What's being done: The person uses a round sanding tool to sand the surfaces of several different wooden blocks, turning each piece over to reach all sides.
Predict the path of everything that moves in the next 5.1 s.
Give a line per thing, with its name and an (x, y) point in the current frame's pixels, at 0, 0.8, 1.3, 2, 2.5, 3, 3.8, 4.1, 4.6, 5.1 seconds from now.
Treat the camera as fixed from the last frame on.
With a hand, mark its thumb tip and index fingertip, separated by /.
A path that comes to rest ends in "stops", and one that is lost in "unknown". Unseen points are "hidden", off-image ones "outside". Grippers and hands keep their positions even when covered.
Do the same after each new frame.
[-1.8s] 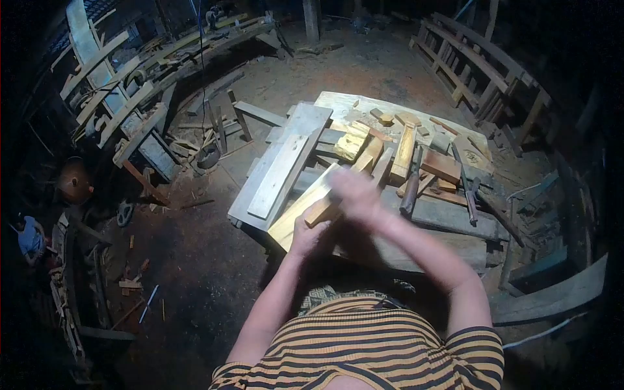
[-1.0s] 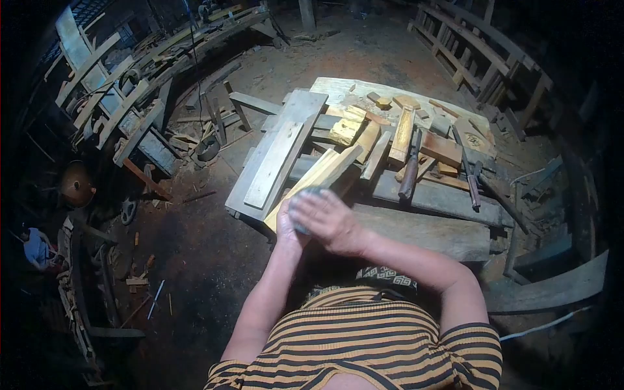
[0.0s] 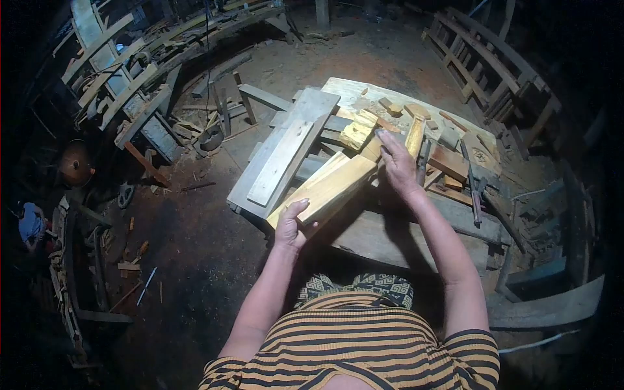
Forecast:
round grey sanding disc: (383, 144) (311, 215) (409, 218) (416, 237) (413, 238) (413, 238) (319, 204) (378, 159) (337, 175) (326, 203)
short tan wooden board: (334, 188) (338, 186) (328, 165) (330, 132) stops
long pale wooden plank: (280, 162) (280, 162) (280, 162) (280, 162) (281, 158) (276, 163) (351, 176) (342, 182) (351, 177) (350, 178)
left hand: (304, 201)/(305, 194) (279, 198)/(310, 195) (289, 180)/(298, 174) (327, 156)/(314, 152) (277, 193)/(255, 186) (261, 180)/(260, 175) (286, 183)/(313, 180) (291, 183)/(315, 182) (302, 190)/(314, 185) (290, 183)/(316, 181)
right hand: (383, 149)/(380, 134) (308, 229)/(300, 223) (409, 236)/(408, 219) (408, 250)/(411, 234) (406, 250)/(409, 234) (406, 250)/(408, 233) (320, 220)/(308, 201) (371, 165)/(371, 166) (332, 184)/(331, 180) (323, 221)/(319, 215)

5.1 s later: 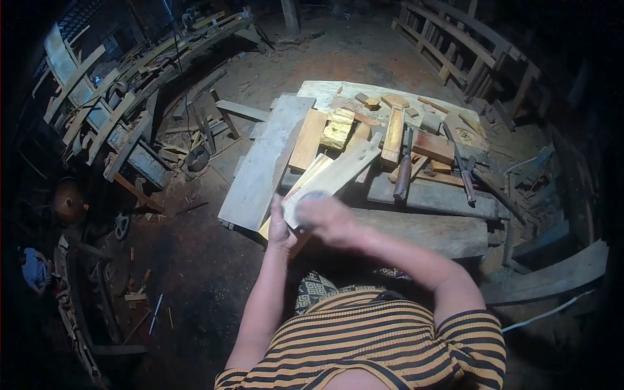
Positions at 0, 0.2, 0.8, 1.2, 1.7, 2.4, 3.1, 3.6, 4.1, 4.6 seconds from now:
round grey sanding disc: (312, 208) (375, 154) (361, 154) (345, 157) (315, 199) (359, 151) (357, 156) (326, 191) (424, 199) (423, 208)
long pale wooden plank: (333, 178) (331, 181) (324, 186) (322, 192) (341, 177) (331, 188) (324, 189) (327, 186) (283, 161) (272, 164)
left hand: (275, 193)/(300, 187) (284, 197)/(299, 190) (303, 211)/(301, 202) (308, 216)/(307, 204) (311, 222)/(306, 205) (309, 212)/(311, 208) (290, 215)/(294, 215) (288, 219)/(295, 216) (247, 200)/(254, 189) (260, 189)/(254, 185)
right hand: (312, 226)/(307, 220) (358, 163)/(358, 160) (352, 157)/(350, 154) (342, 169)/(332, 158) (313, 222)/(302, 211) (352, 164)/(346, 153) (357, 172)/(345, 156) (336, 208)/(317, 200) (424, 213)/(420, 194) unknown

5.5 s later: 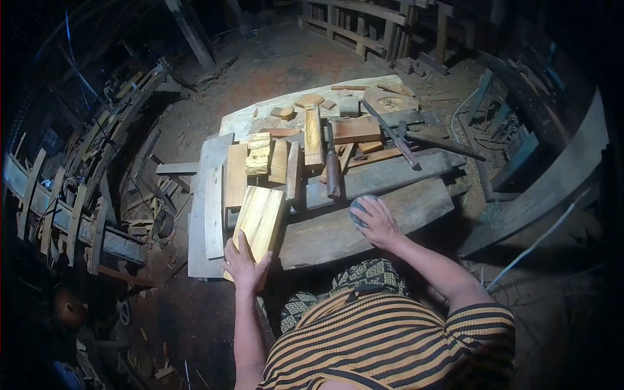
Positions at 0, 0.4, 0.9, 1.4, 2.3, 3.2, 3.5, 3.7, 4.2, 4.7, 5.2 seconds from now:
large yellow wooden block: (255, 230) (255, 230) (255, 230) (255, 230) (255, 230) (255, 230) (255, 226) (259, 217) (257, 215) (256, 216) (254, 223)
left hand: (270, 257)/(240, 234) (269, 257)/(238, 235) (268, 258)/(237, 237) (266, 257)/(234, 237) (265, 255)/(233, 234) (269, 257)/(238, 232) (272, 254)/(240, 233) (277, 241)/(245, 222) (273, 236)/(242, 216) (273, 235)/(242, 217) (304, 199)/(284, 192)

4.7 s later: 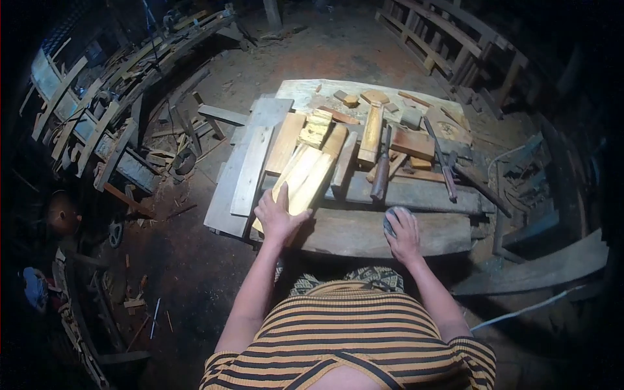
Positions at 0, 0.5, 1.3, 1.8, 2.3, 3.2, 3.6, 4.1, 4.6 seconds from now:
round grey sanding disc: (396, 222) (399, 221) (320, 189) (315, 152) (309, 155) (298, 168) (279, 206) stops
reddish-brown wooden block: (344, 160) (344, 160) (291, 177) (295, 182) (294, 186) (292, 188) (298, 176) stops
left hand: (308, 213)/(284, 186) (348, 190)/(333, 177) (285, 203)/(263, 184) (294, 209)/(276, 191) stops
right hand: (387, 233)/(390, 215) (389, 234)/(392, 215) (318, 200)/(311, 183) (308, 163)/(304, 150) (302, 167)/(297, 154) (294, 183)/(286, 172) (285, 224)/(270, 213) (280, 228)/(269, 216) (283, 229)/(268, 215)

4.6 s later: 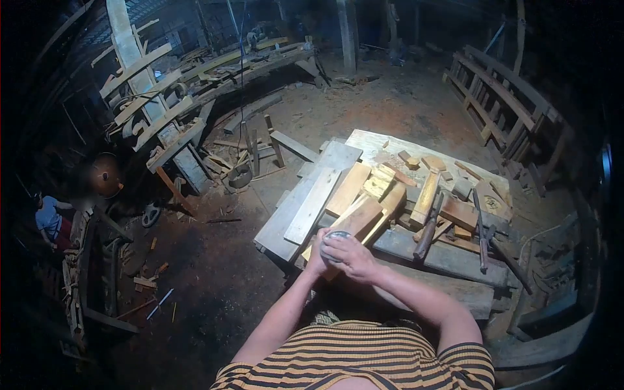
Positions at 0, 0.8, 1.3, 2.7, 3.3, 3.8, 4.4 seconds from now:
round grey sanding disc: (336, 246) (369, 200) (379, 205) (371, 210) (329, 240) (325, 245) (375, 216)
reddish-brown wooden block: (356, 220) (348, 225) (350, 225) (347, 226) (351, 218) (352, 219) (344, 225)
left hand: (345, 251)/(332, 231) (347, 248)/(333, 229) (345, 249)/(332, 230) (330, 232)/(332, 233) (326, 236)/(328, 231) (333, 242)/(331, 232) (330, 242)/(326, 228)
right hand: (333, 263)/(324, 248) (358, 205)/(357, 196) (371, 212)/(371, 200) (364, 218)/(365, 205) (329, 253)/(322, 236) (325, 261)/(315, 247) (372, 229)/(371, 214)

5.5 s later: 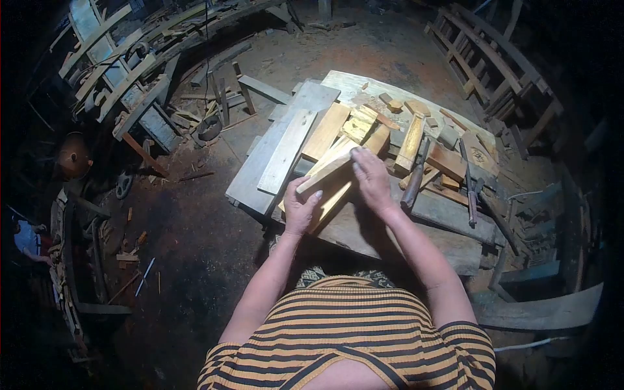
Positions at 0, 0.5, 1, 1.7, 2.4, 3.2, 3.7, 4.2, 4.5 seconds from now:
round grey sanding disc: (360, 157) (358, 157) (365, 155) (413, 187) (451, 246) (451, 247) (438, 241) stops
reddish-brown wooden block: (328, 175) (330, 181) (332, 182) (334, 177) (431, 199) (436, 209) stops
left hand: (322, 194)/(310, 179) (325, 200)/(316, 184) (327, 200)/(317, 184) (325, 195)/(318, 188) (420, 200)/(416, 203) (413, 237)/(411, 212) (394, 134)/(392, 119) (386, 122)/(386, 116) (385, 120)/(386, 115)
right hand: (355, 168)/(355, 152) (348, 165)/(347, 154) (354, 164)/(353, 151) (420, 183)/(412, 178) (459, 243)/(456, 239) (459, 242)/(456, 239) (439, 240)/(439, 238) (438, 244)/(441, 243) (438, 244)/(440, 244)

